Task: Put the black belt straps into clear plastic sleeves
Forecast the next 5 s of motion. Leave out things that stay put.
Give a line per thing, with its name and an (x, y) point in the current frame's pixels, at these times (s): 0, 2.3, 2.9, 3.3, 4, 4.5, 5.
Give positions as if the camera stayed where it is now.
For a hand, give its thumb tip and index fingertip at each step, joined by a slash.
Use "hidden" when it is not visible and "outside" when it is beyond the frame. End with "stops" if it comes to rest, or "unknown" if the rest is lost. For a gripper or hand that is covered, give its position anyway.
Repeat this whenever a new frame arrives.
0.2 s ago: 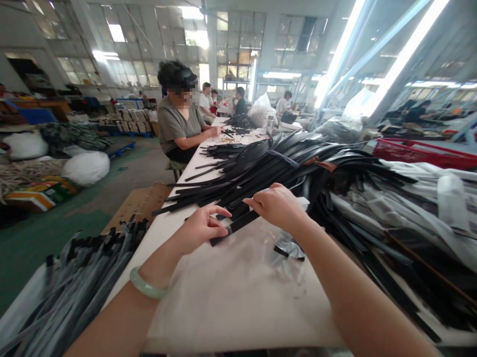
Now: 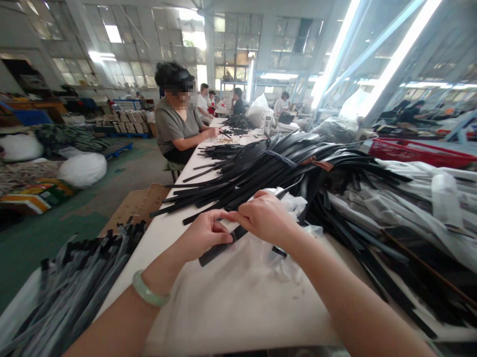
black belt strap: (238, 233) hidden outside outside outside outside outside
clear plastic sleeve: (227, 226) hidden outside outside outside outside outside

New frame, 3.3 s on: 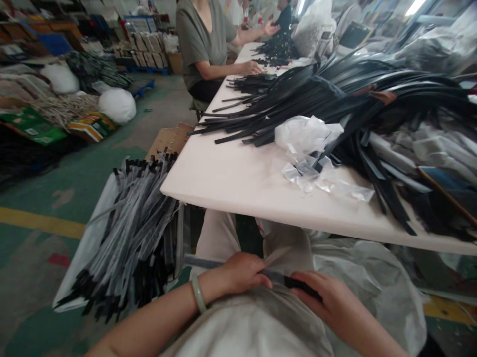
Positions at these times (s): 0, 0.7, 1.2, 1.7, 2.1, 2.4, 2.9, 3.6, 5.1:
black belt strap: (270, 276) (225, 261) (224, 261) (255, 258) (142, 214) (21, 181) (79, 182) hidden hidden
clear plastic sleeve: (210, 264) (213, 258) (218, 259) (264, 258) (140, 216) (21, 181) (79, 182) hidden hidden
left hand: (273, 292)/(260, 280) (278, 287)/(262, 277) (287, 283)/(269, 273) (263, 264)/(256, 264) (139, 203)/(174, 204) (35, 218)/(84, 216) (64, 192)/(72, 204) (260, 171)/(272, 154) (236, 188)/(231, 184)
right hand: (297, 291)/(290, 284) (291, 285)/(294, 299) (284, 275)/(287, 284) unknown

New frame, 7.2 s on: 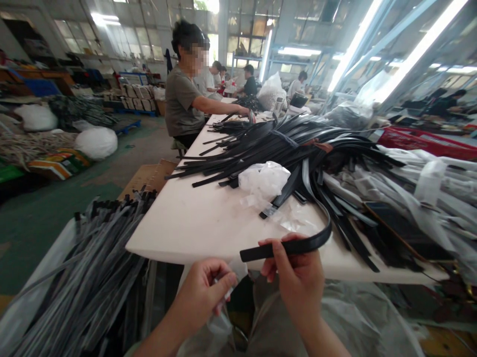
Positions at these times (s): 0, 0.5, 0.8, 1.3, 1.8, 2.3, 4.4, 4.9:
black belt strap: (328, 223) (313, 224) (302, 223) (315, 227) (275, 225) (324, 236) hidden hidden
clear plastic sleeve: (227, 297) (224, 306) (233, 310) (228, 320) (234, 320) (234, 329) hidden hidden
left hand: (240, 273)/(230, 287) (235, 268)/(235, 273) (237, 274)/(235, 283) (239, 278)/(231, 291) (241, 283)/(229, 292) (243, 297)/(227, 299) unknown
right hand: (277, 241)/(286, 241) (270, 249)/(277, 248) (266, 264)/(270, 262) (276, 263)/(278, 259) (236, 289)/(239, 292) (284, 265)/(272, 265) unknown

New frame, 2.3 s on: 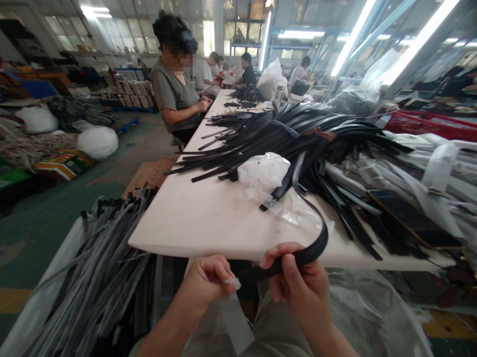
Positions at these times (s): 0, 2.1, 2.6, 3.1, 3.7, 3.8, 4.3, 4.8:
black belt strap: (323, 226) hidden hidden (280, 220) (308, 272) (308, 287) (285, 289) (289, 260)
clear plastic sleeve: (234, 317) hidden hidden (133, 307) (121, 303) (124, 313) (195, 282) (188, 277)

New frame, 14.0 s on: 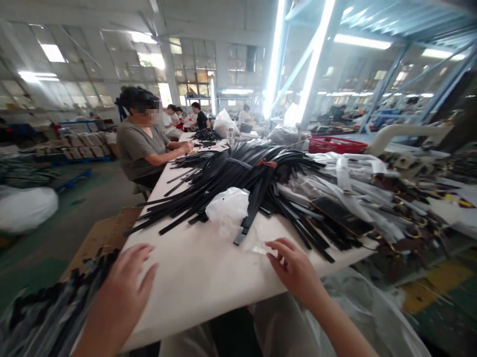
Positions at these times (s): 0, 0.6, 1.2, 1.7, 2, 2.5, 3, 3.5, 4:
clear plastic sleeve: hidden (220, 250) (199, 262) (174, 276) (126, 264) (142, 245) (120, 253) (127, 253) (133, 250)
black belt strap: hidden hidden hidden hidden hidden (207, 195) (197, 188) (237, 191) (231, 189)
left hand: (155, 265)/(156, 250) (220, 253)/(218, 261) unknown
right hand: (271, 254)/(265, 246) (239, 257)/(228, 235) (223, 261)/(217, 241) (228, 253)/(218, 237) (219, 198)/(213, 194) (191, 218)/(186, 214) (205, 194)/(196, 193) (213, 224)/(211, 220) (220, 219)/(214, 223)

